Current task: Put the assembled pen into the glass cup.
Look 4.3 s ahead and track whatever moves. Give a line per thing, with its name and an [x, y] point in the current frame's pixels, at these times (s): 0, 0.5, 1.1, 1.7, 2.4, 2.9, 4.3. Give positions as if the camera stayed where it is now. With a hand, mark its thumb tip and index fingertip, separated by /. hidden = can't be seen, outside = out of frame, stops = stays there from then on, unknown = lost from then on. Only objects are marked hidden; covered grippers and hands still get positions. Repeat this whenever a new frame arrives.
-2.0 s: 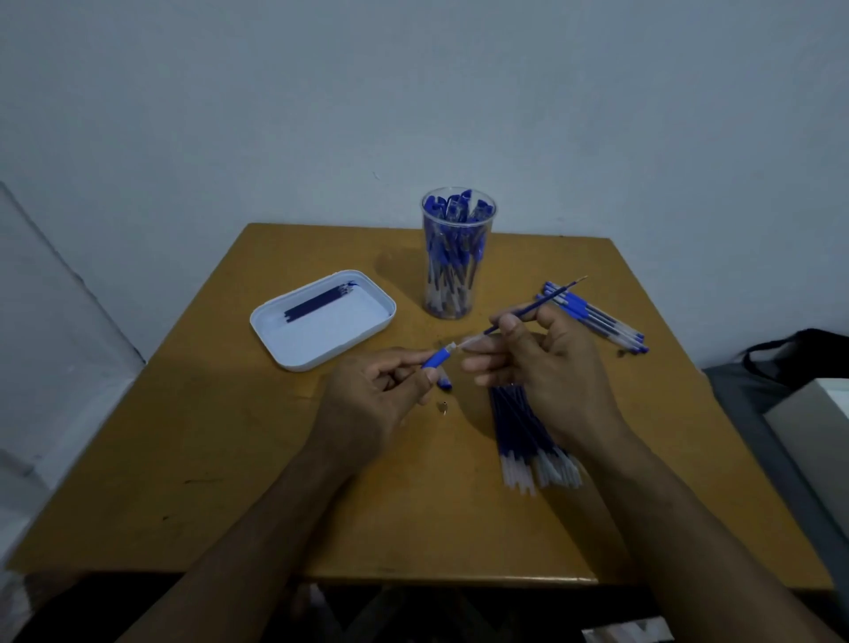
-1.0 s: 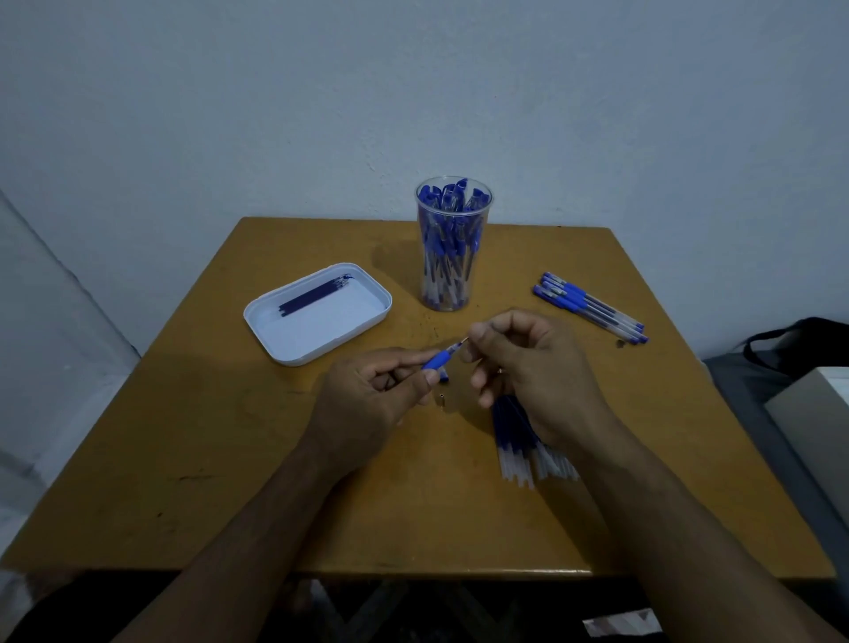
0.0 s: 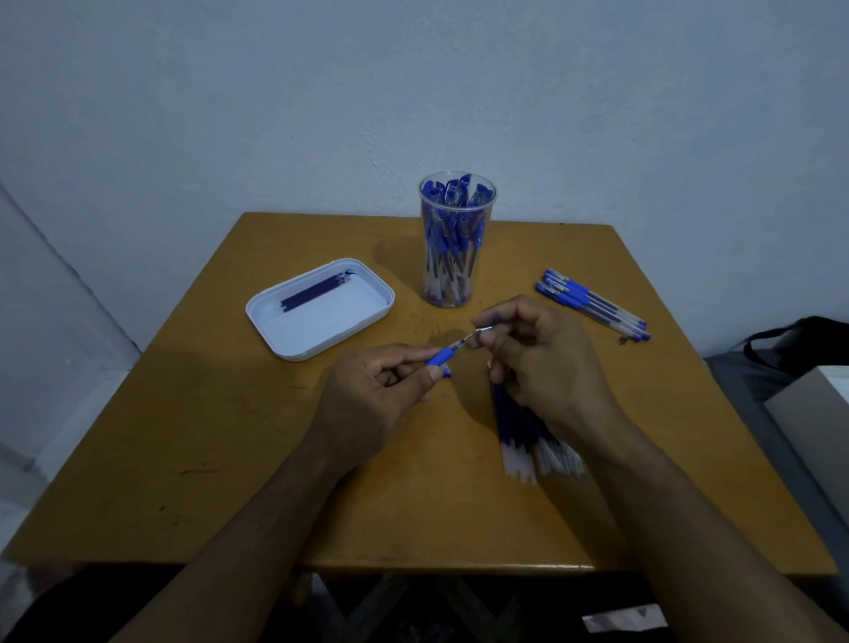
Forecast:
clear pen with blue grip: [432, 362] [435, 365] [437, 368] [437, 368] [434, 367] [391, 332] [425, 356]
small metal pen tip: [486, 329] [473, 342] [464, 354] [464, 353] [462, 352] [411, 308] [453, 337]
clear and blue pen cap: [444, 370] [444, 370] [444, 370] [444, 370] [444, 370] [427, 361] [476, 325]
left hand: [433, 369]/[441, 348] [434, 376]/[444, 351] [437, 380]/[447, 353] [435, 377]/[444, 354] [433, 374]/[440, 350] [390, 337]/[388, 320] [429, 368]/[432, 339]
right hand: [487, 329]/[479, 326] [480, 337]/[470, 338] [468, 345]/[465, 351] [465, 337]/[461, 339] [463, 341]/[461, 349] [431, 370]/[436, 357] [490, 321]/[486, 294]

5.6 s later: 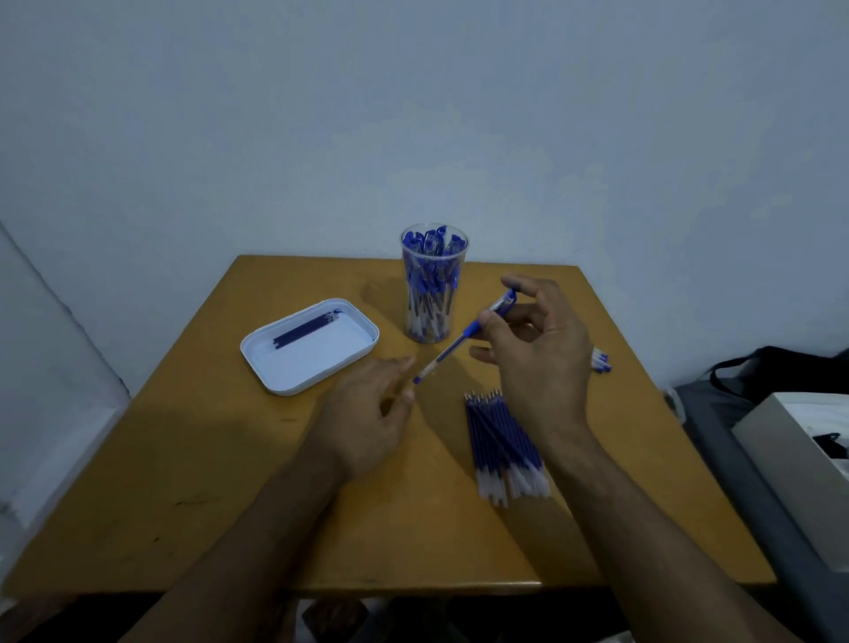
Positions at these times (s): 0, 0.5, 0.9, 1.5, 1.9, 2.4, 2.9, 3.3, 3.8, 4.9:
clear pen with blue grip: [464, 337] [482, 177] [445, 237] hidden hidden hidden hidden hidden hidden hidden
clear and blue pen cap: [503, 304] [519, 137] [451, 198] hidden hidden hidden hidden hidden hidden hidden
clear pen with blue grip: [550, 340] [550, 340] [550, 340] [550, 340] [550, 340] [543, 329] [536, 330] [497, 374] [399, 386] [390, 381]
clear and blue pen cap: [519, 325] [519, 325] [519, 325] [519, 325] [519, 325] [518, 329] [506, 331] [461, 348] [435, 373] [444, 358]
left hand: [410, 384]/[411, 351] [435, 382]/[429, 351] [434, 383]/[429, 353] [434, 381]/[428, 353] [437, 382]/[429, 352] [437, 382]/[429, 350] [438, 383]/[430, 352] [422, 379]/[426, 372] [411, 399]/[412, 387] [392, 385]/[403, 396]
right hand: [487, 310]/[503, 279] [506, 151]/[521, 110] [450, 207]/[449, 188] [504, 284]/[503, 277] [544, 345]/[543, 338] [537, 335]/[542, 325] [529, 340]/[530, 327] [463, 354]/[453, 336] [422, 377]/[426, 379] [449, 354]/[448, 356]

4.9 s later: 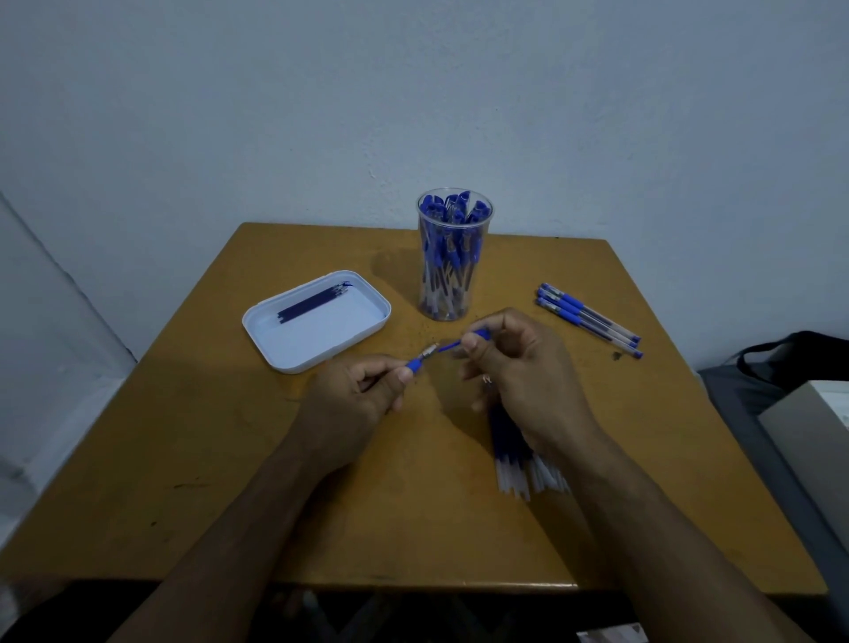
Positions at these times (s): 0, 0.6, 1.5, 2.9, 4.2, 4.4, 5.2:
clear pen with blue grip: [407, 370] [396, 365] [423, 401] [407, 378] [420, 396] [418, 397] [423, 392]
clear and blue pen cap: [464, 341] [433, 388] [436, 382] stops
small metal pen tip: [430, 350] [421, 344] [451, 384] [467, 352] [436, 420] stops
blue ink refill: hidden hidden hidden [431, 341] [452, 357] [468, 347] [522, 392]
left hand: [405, 368]/[417, 380] [399, 366]/[409, 355] [421, 397]/[430, 369] [401, 367]/[413, 357] [418, 383]/[429, 362] [415, 383]/[427, 362] [408, 374]/[417, 354]
right hand: [469, 335]/[467, 338] [444, 389]/[437, 375] [448, 365]/[451, 384] [465, 347]/[465, 352] [452, 358]/[438, 353] [510, 319]/[494, 324] [524, 386]/[523, 382]

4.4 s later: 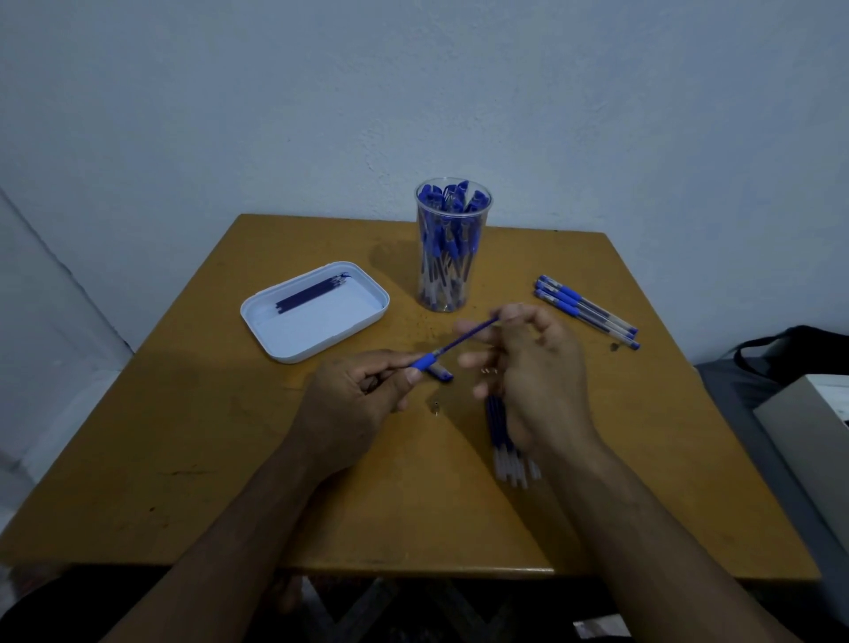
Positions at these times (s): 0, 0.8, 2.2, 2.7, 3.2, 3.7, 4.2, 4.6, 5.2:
clear pen with blue grip: [415, 367] [410, 358] [396, 345] [198, 299] [161, 291] [192, 289] [352, 322] [418, 358] [427, 369]
blue ink refill: [466, 335] [520, 382] hidden hidden hidden hidden hidden hidden hidden
blue ink refill: hidden hidden hidden hidden [286, 304] [287, 299] [415, 352] [514, 299] [513, 309]
left hand: [413, 371]/[425, 351] [406, 363]/[415, 343] [392, 350]/[403, 335] [197, 300]/[205, 295] [155, 291]/[164, 289] [189, 289]/[195, 288] [349, 328]/[359, 317] [417, 364]/[430, 349] [426, 377]/[440, 356]
right hand: [508, 307]/[492, 313] [522, 376]/[521, 371] [483, 361]/[485, 352] [308, 293]/[300, 288] [299, 300]/[289, 308] [294, 298]/[289, 301] [414, 336]/[395, 327] [494, 316]/[484, 324] [489, 317]/[484, 332]

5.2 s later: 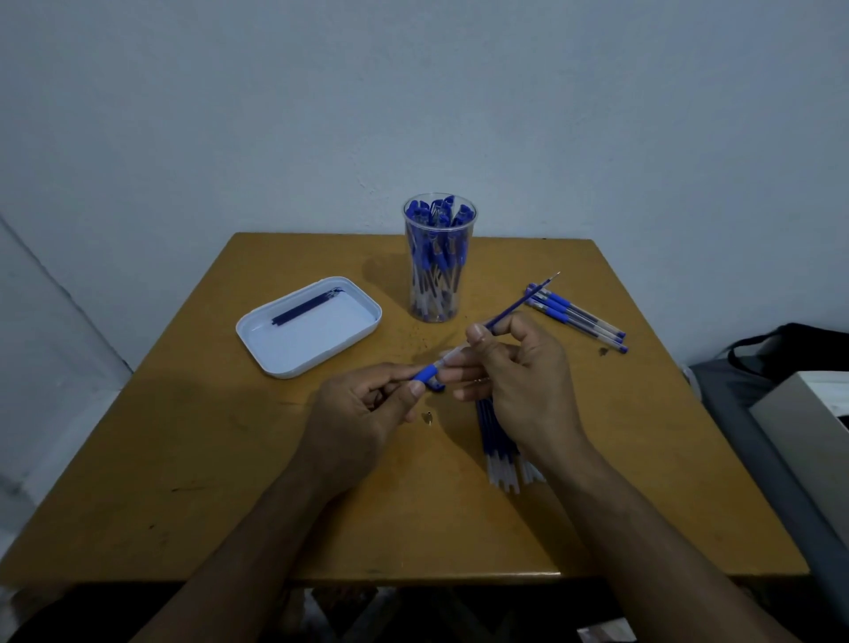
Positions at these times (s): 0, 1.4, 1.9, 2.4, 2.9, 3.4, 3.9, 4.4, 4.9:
clear pen with blue grip: [418, 379] [411, 363] [422, 377] [425, 386] [426, 383] [427, 384] [425, 386] [371, 344] [383, 352]
clear and blue pen cap: [435, 384] [435, 384] [435, 384] [435, 384] [435, 384] [435, 384] [435, 384] [419, 376] [429, 372]
small metal pen tip: [428, 418] hidden [460, 348] [449, 370] [452, 366] [455, 364] [451, 370] [388, 317] [404, 326]
blue ink refill: [499, 318] [432, 340] [447, 357] hidden hidden hidden hidden hidden hidden
left hand: [417, 387]/[430, 366] [406, 369]/[415, 356] [418, 385]/[430, 365] [423, 393]/[435, 370] [422, 392]/[434, 370] [425, 393]/[433, 369] [425, 397]/[431, 369] [370, 349]/[373, 336] [383, 358]/[385, 340]
right hand: [476, 327]/[472, 341] [424, 415]/[420, 411] [469, 344]/[461, 342] [454, 352]/[458, 379] [452, 344]/[460, 379] [455, 366]/[445, 354] [453, 360]/[450, 368] [429, 367]/[427, 365] [424, 365]/[420, 359]

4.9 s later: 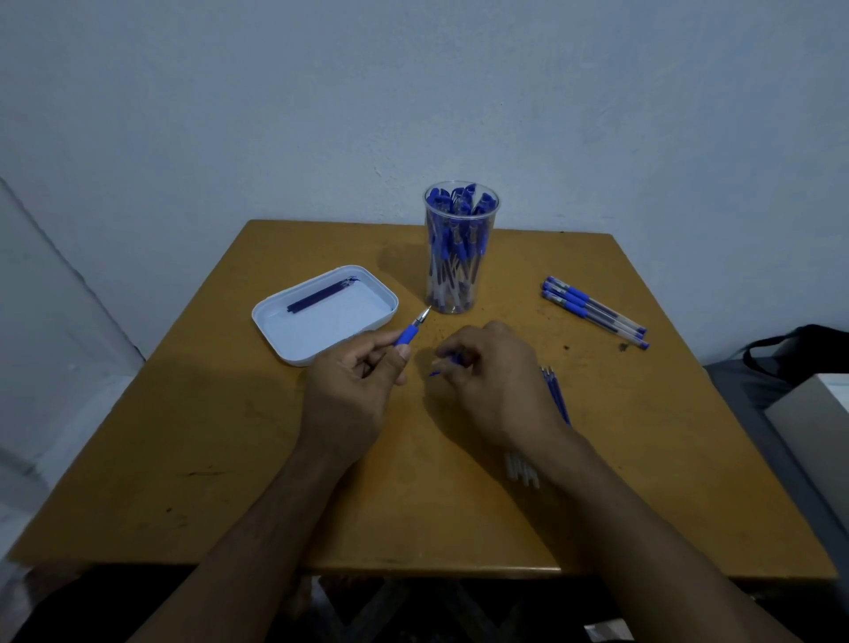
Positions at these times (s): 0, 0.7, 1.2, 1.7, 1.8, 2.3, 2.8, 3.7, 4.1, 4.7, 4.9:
clear pen with blue grip: [402, 341] [435, 363] [436, 362] [440, 362] [441, 362] [444, 362] [523, 199] [462, 231] hidden hidden hidden
clear and blue pen cap: [447, 363] [483, 331] [489, 329] [477, 337] [477, 338] [479, 335] [594, 138] [471, 180] hidden hidden hidden
small metal pen tip: [423, 316] [464, 341] [464, 342] hidden hidden hidden hidden hidden hidden hidden hidden
left hand: [403, 347]/[404, 329] [435, 370]/[442, 344] [436, 371]/[444, 343] [441, 371]/[448, 341] [444, 371]/[452, 341] [442, 370]/[445, 341] [460, 351]/[454, 306] [456, 350]/[449, 318] stops
right hand: [442, 355]/[439, 350] [491, 327]/[492, 305] [504, 323]/[499, 305] [486, 334]/[482, 317] [487, 335]/[483, 320] [464, 339]/[477, 315] [565, 162]/[585, 132] [475, 186]/[471, 191] [545, 230]/[542, 227] [577, 313]/[576, 300] [570, 313]/[574, 305]

